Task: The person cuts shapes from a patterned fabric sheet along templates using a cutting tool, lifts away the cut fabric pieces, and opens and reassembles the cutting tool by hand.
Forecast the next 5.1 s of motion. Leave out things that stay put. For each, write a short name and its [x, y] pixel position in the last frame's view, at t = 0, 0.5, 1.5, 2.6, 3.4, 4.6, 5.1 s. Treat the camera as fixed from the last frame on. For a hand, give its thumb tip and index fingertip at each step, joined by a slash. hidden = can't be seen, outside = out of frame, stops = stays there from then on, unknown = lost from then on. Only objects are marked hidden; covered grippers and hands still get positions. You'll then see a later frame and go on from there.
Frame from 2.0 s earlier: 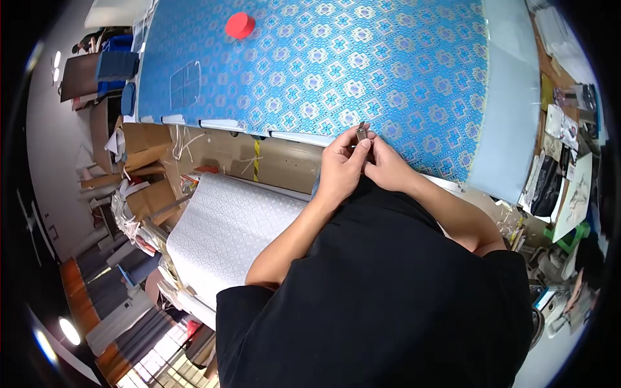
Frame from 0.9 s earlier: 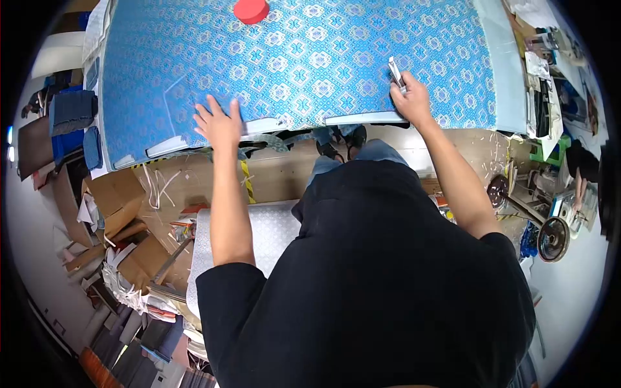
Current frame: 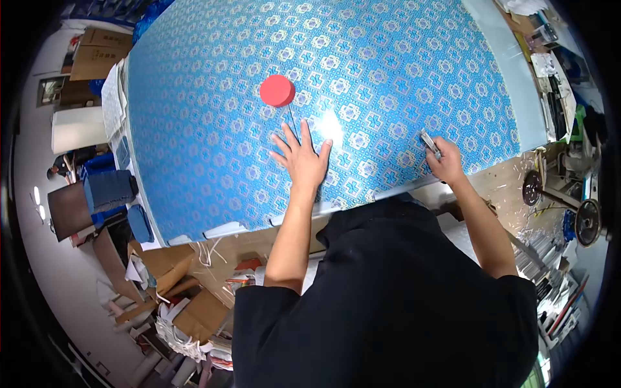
grey-handled metal cutting tool: [431, 145] [431, 146] [436, 133] [438, 141] [440, 141] [448, 137] [442, 139]
clear plastic template with centre line: [295, 132] [322, 132] [381, 135] [395, 132] [400, 132] [408, 128] [400, 131]
red round weight: [278, 90] [264, 58] [243, 8] stops
right hand: [429, 150]/[432, 149] [431, 153]/[432, 150] [434, 146]/[437, 130] [422, 161]/[430, 145] [424, 160]/[433, 146] [435, 155]/[439, 142] [431, 157]/[436, 144]

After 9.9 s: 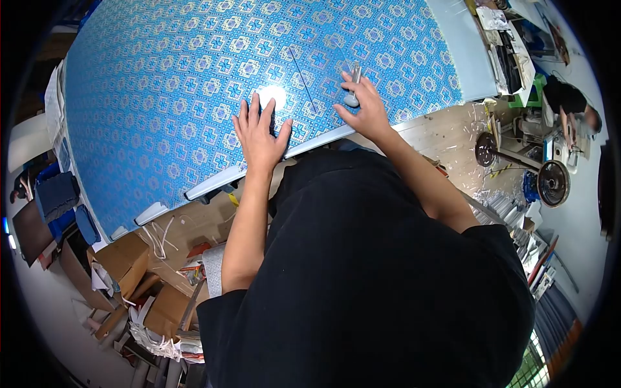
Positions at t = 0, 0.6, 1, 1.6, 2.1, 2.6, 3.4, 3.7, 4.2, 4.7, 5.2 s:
grey-handled metal cutting tool: [354, 85] [354, 85] [355, 84] [358, 83] [393, 99] [371, 102] [365, 103] [365, 103] [361, 103] [366, 99] [369, 94]
clear plastic template with centre line: [303, 81] [303, 81] [303, 81] [303, 80] [305, 82] [316, 78] stops
left hand: [289, 122]/[273, 100] [288, 121]/[273, 101] [288, 121]/[273, 101] [288, 122]/[273, 101] [302, 90]/[291, 87] [333, 96]/[320, 52] stops

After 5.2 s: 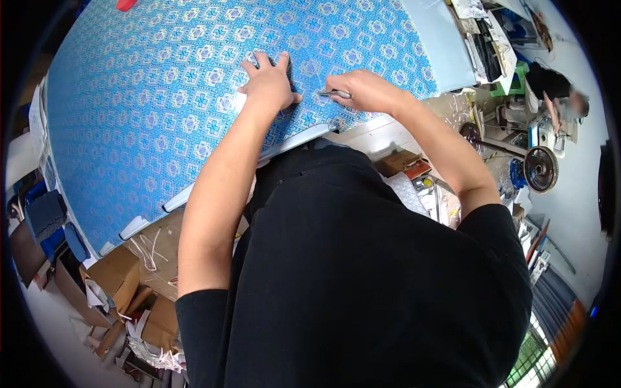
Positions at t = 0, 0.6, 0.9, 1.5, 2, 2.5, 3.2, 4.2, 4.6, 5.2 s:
grey-handled metal cutting tool: [335, 93] [334, 94] [337, 95] [337, 100] [334, 99] [334, 96] [319, 48] [309, 28] [300, 27] [309, 32]
left hand: [298, 98]/[285, 55] [298, 98]/[286, 55] [297, 98]/[284, 54] [302, 90]/[284, 53] [308, 85]/[284, 49] [306, 87]/[286, 48] [304, 88]/[288, 48] [301, 90]/[296, 51] stops
right hand: [335, 99]/[333, 91] [330, 100]/[325, 92] [333, 101]/[330, 93] [332, 102]/[339, 98] [329, 100]/[338, 97] [327, 97]/[336, 93] [313, 52]/[319, 45] [309, 32]/[300, 28] [302, 32]/[297, 28] [303, 36]/[305, 31]

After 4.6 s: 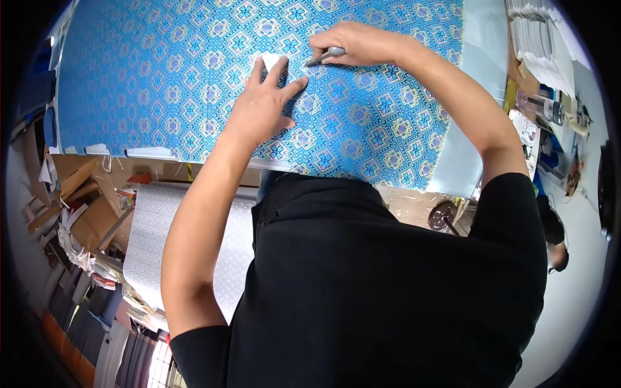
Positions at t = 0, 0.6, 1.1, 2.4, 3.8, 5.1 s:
grey-handled metal cutting tool: [325, 56] [331, 66] [317, 73] [323, 58] [224, 41] [302, 145]
left hand: [285, 122]/[306, 81] [288, 124]/[308, 81] [289, 123]/[306, 81] [287, 123]/[282, 71] [286, 124]/[277, 69] [268, 124]/[262, 68]
right hand: [323, 63]/[321, 56] [321, 68]/[328, 63] [309, 73]/[321, 69] [318, 63]/[322, 52] [222, 52]/[220, 41] [305, 147]/[300, 143]

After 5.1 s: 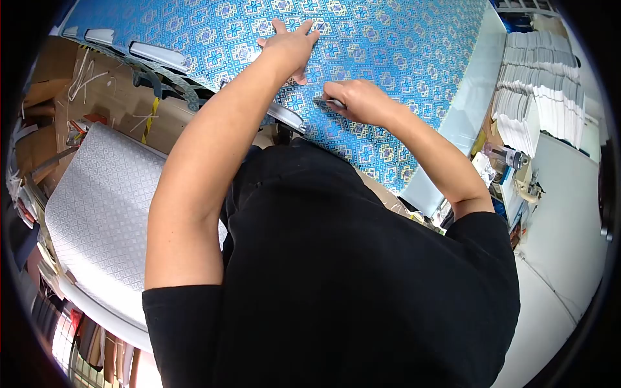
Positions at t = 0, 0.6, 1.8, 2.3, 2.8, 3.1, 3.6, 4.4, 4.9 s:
grey-handled metal cutting tool: [330, 102] [305, 92] [251, 58] [253, 59] [238, 68] [235, 59] [273, 12] [307, 101] [376, 108]
clear plastic template with centre line: [306, 64] [306, 64] [306, 64] [306, 64] [306, 64] [306, 64] [306, 64] [303, 41] outside
left hand: [297, 78]/[319, 32] [295, 76]/[313, 31] [254, 47]/[301, 26] [268, 44]/[299, 29] [269, 52]/[305, 35] [270, 48]/[302, 40] [295, 47]/[300, 32] [279, 33]/[300, 10] outside
right hand: [330, 106]/[330, 98] [303, 98]/[310, 90] [245, 62]/[251, 52] [247, 64]/[254, 57] [233, 67]/[241, 61] [231, 59]/[240, 59] [266, 13]/[276, 15] [302, 96]/[311, 96] [372, 102]/[379, 101]

